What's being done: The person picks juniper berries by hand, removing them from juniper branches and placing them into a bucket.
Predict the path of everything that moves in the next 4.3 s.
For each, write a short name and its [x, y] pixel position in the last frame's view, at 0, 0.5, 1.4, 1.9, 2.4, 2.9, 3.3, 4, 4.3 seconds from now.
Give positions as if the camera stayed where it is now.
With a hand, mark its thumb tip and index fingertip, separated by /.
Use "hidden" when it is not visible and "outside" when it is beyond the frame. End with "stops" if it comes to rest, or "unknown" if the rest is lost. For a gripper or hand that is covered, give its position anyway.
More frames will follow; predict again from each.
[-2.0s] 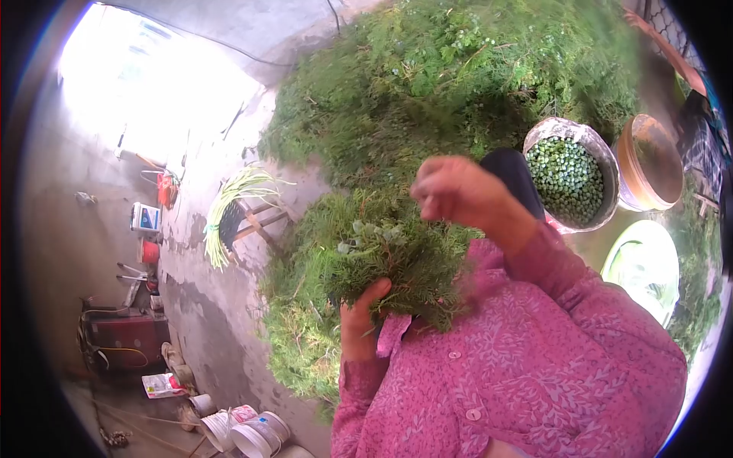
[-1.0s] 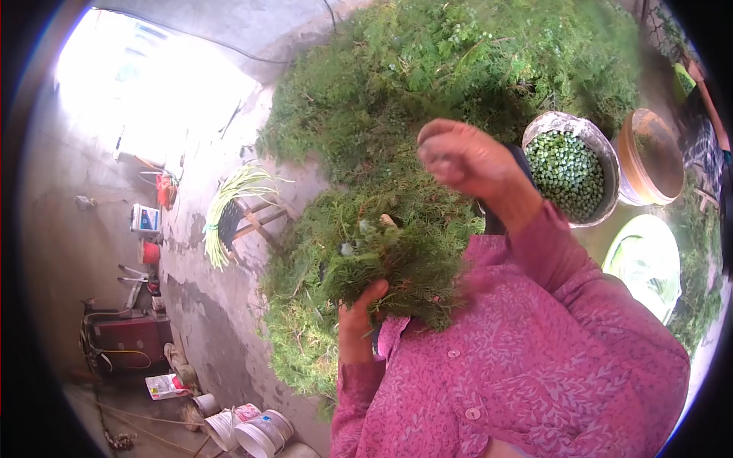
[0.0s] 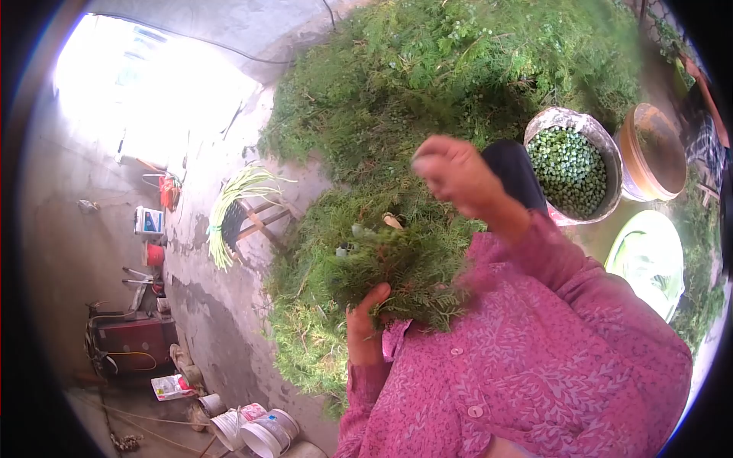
leafy juniper branch: [389, 269] [394, 269] [392, 278] [396, 280] [373, 284] [368, 286] [372, 283] [383, 285] [394, 285]
left hand: [383, 287]/[378, 262] [384, 292]/[376, 253] [390, 293]/[380, 253] [388, 295]/[377, 261] [364, 305]/[351, 264] [363, 303]/[353, 262] [371, 303]/[359, 263] [372, 316]/[361, 276] [374, 319]/[364, 278]
right hand: [419, 170]/[418, 173] [541, 148]/[548, 142] [417, 264]/[394, 242] [417, 256]/[404, 251] [413, 220]/[412, 227] [396, 273]/[389, 264] [395, 273]/[380, 255] [401, 279]/[391, 269] [429, 265]/[423, 253]

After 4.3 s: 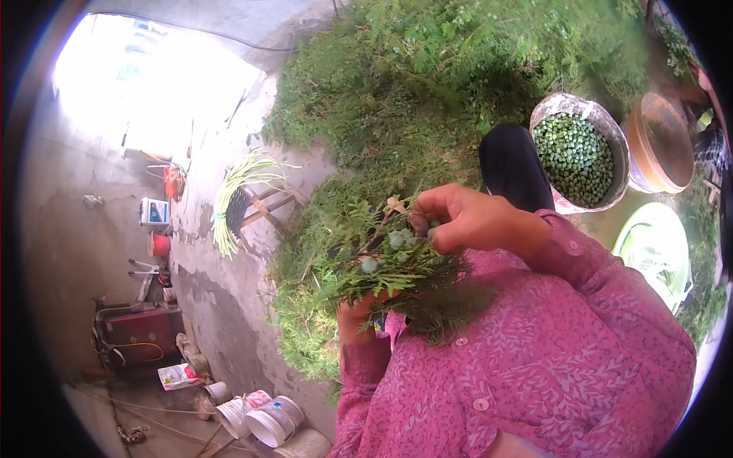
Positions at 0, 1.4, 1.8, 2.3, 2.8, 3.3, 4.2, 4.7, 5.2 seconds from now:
leafy juniper branch: [395, 269] [384, 270] [380, 267] [363, 243] [351, 206] [323, 214] [311, 231] [324, 223] [344, 229]
left hand: [375, 304]/[365, 262] [380, 285]/[371, 238] [379, 285]/[376, 234] [362, 266]/[358, 238] [370, 226]/[364, 219] [369, 228]/[350, 210] [332, 252]/[345, 221] [342, 240]/[343, 217] [356, 265]/[361, 230]
right hand: [429, 248]/[424, 236] [387, 257]/[373, 234] [384, 247]/[374, 227] [486, 84]/[487, 76] [517, 127]/[518, 130] [342, 254]/[335, 214] [341, 238]/[334, 211] [364, 227]/[363, 189] [376, 235]/[367, 215]

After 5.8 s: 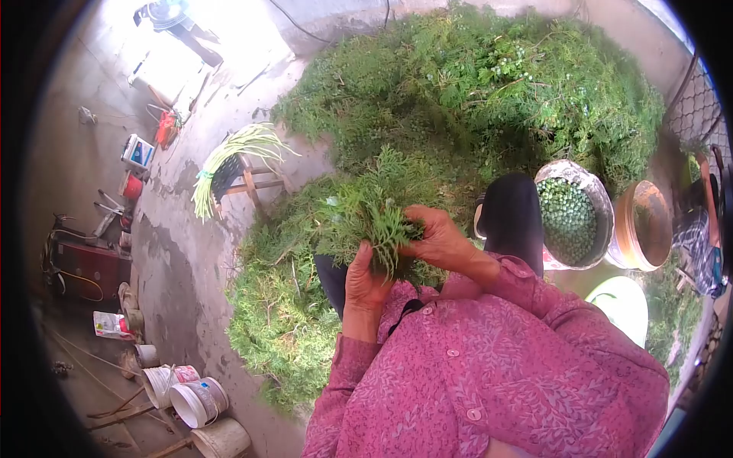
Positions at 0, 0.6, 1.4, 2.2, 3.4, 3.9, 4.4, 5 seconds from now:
leafy juniper branch: [369, 224] [372, 223] [365, 223] [360, 226] [391, 218] [387, 221] [378, 223] [378, 221]
left hand: [362, 243]/[379, 225] [367, 237]/[374, 223] [373, 237]/[376, 218] [374, 244]/[369, 224] [404, 246]/[388, 217] [404, 251]/[387, 221] [389, 252]/[367, 224] [393, 247]/[369, 221]
right hand: [397, 244]/[390, 221] [420, 208]/[418, 194] [411, 245]/[409, 229] [435, 206]/[430, 196] [504, 199]/[503, 184] [454, 213]/[452, 200] [468, 186]/[461, 191] [469, 189]/[460, 195]

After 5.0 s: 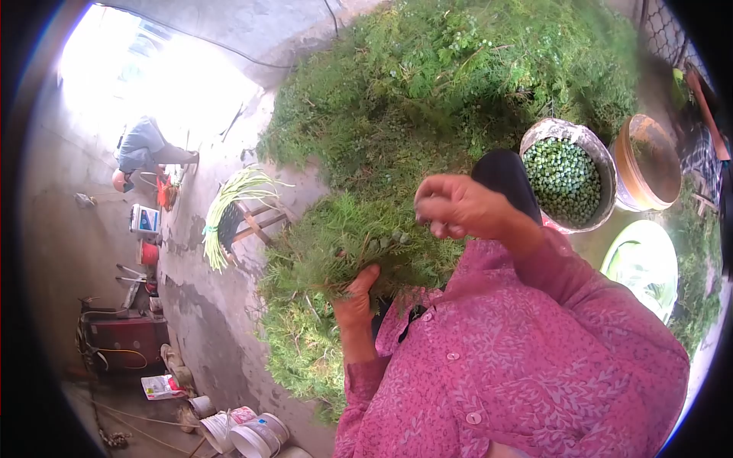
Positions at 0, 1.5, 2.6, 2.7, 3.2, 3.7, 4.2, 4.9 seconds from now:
leafy juniper branch: [357, 246] [353, 249] [368, 244] [361, 250] [385, 257] [387, 271] [394, 279] [375, 252]
left hand: [377, 267]/[350, 247] [382, 267]/[363, 247] [391, 266]/[377, 248] [394, 273]/[380, 254] [416, 285]/[406, 262] [412, 302]/[404, 280] [414, 305]/[407, 287] [398, 276]/[381, 259]
right hand: [426, 198]/[421, 204] [394, 261]/[382, 242] [545, 143]/[544, 134] [560, 143]/[559, 132] [418, 235]/[410, 217] [393, 229]/[392, 234] [411, 275]/[393, 267] [528, 120]/[528, 101]

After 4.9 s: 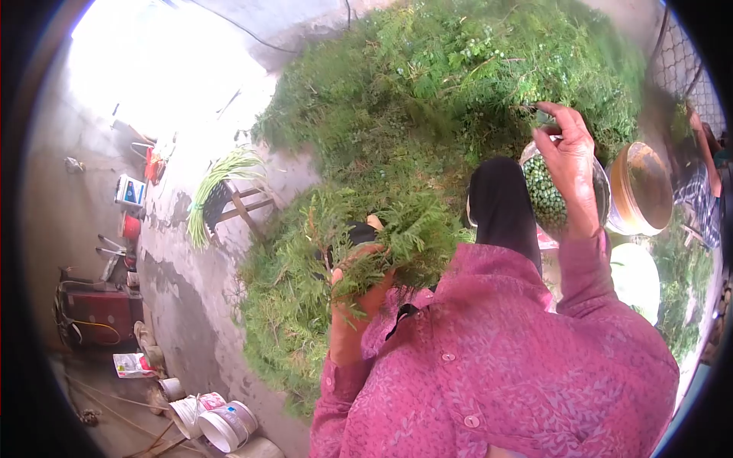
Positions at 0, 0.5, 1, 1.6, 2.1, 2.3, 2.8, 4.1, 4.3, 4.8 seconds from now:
leafy juniper branch: [376, 243] [359, 216] [391, 205] [363, 228] [355, 229] [366, 227] [237, 282] hidden hidden hidden
left hand: [396, 270]/[381, 251] [389, 237]/[366, 212] [398, 259]/[358, 214] [375, 243]/[364, 224] [380, 250]/[366, 237] [385, 253]/[371, 238] [259, 289]/[234, 285] [312, 189]/[292, 177] [356, 137]/[339, 128] [350, 143]/[338, 132]
right hand: [541, 130]/[544, 113] [425, 261]/[414, 197] [397, 242]/[387, 220] [405, 230]/[405, 198] [395, 218]/[393, 209] [418, 184]/[410, 187] [565, 164]/[575, 156] [416, 146]/[419, 135] [411, 152]/[415, 151] [425, 174]/[426, 174]

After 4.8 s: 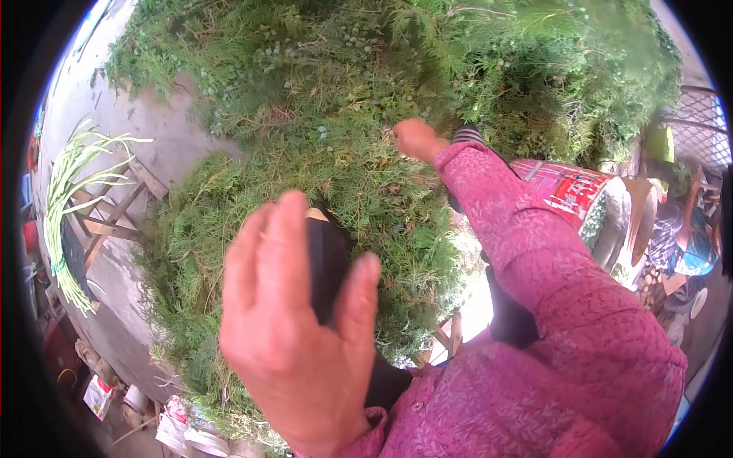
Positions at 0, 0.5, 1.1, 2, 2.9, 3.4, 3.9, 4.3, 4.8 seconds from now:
handful of green juniper berries: hidden hidden hidden hidden [439, 132] [438, 125] [436, 118] [435, 111] [412, 119]
left hand: [346, 254]/[280, 196] [427, 233]/[366, 182] [366, 187]/[355, 166] [390, 220]/[389, 201] [402, 220]/[401, 200] [405, 213]/[403, 189] [400, 151]/[400, 122] [401, 148]/[401, 147] [401, 148]/[401, 151]
right hand: [404, 143]/[403, 140] [431, 115]/[426, 113] [445, 100]/[444, 100] [442, 120]/[435, 122] [445, 130]/[441, 133] [418, 133]/[428, 134] [416, 140]/[419, 146] [426, 122]/[429, 126] [404, 134]/[396, 127]

